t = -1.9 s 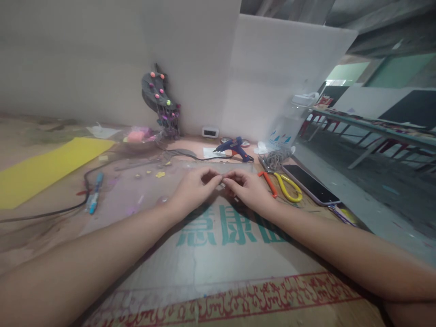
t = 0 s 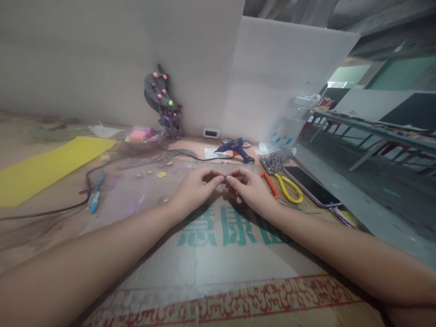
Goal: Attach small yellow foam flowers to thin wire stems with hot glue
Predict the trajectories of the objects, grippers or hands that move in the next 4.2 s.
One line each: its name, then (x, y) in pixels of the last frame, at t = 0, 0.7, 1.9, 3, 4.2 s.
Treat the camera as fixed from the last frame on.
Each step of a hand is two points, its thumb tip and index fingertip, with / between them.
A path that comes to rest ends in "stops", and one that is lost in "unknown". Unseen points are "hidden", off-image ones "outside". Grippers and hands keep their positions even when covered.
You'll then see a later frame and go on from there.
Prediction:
right hand: (226, 177)/(227, 180) (223, 179)/(225, 182) (246, 157)/(240, 160) (235, 182)/(223, 180) (232, 173)/(231, 180)

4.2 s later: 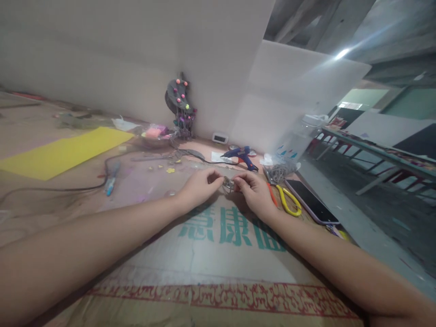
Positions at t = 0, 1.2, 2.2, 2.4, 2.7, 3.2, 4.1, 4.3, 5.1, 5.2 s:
right hand: (235, 178)/(234, 184) (231, 182)/(228, 183) (230, 182)/(229, 183) (231, 182)/(229, 184) (228, 184)/(227, 186) stops

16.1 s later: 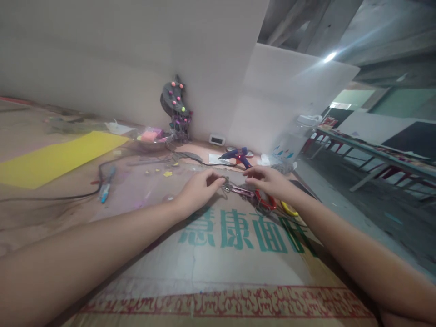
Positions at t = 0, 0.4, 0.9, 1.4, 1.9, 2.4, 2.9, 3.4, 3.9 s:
orange-handled pliers: (258, 195) (246, 192) (249, 197) (245, 192) (248, 176) (249, 192) (245, 181) stops
right hand: (246, 180)/(243, 177) (241, 189)/(233, 187) (242, 185)/(241, 183) (246, 192)/(240, 195) (247, 177)/(242, 168) (248, 189)/(245, 187) (245, 181)/(238, 169) (244, 184)/(236, 172) (243, 186)/(235, 176)

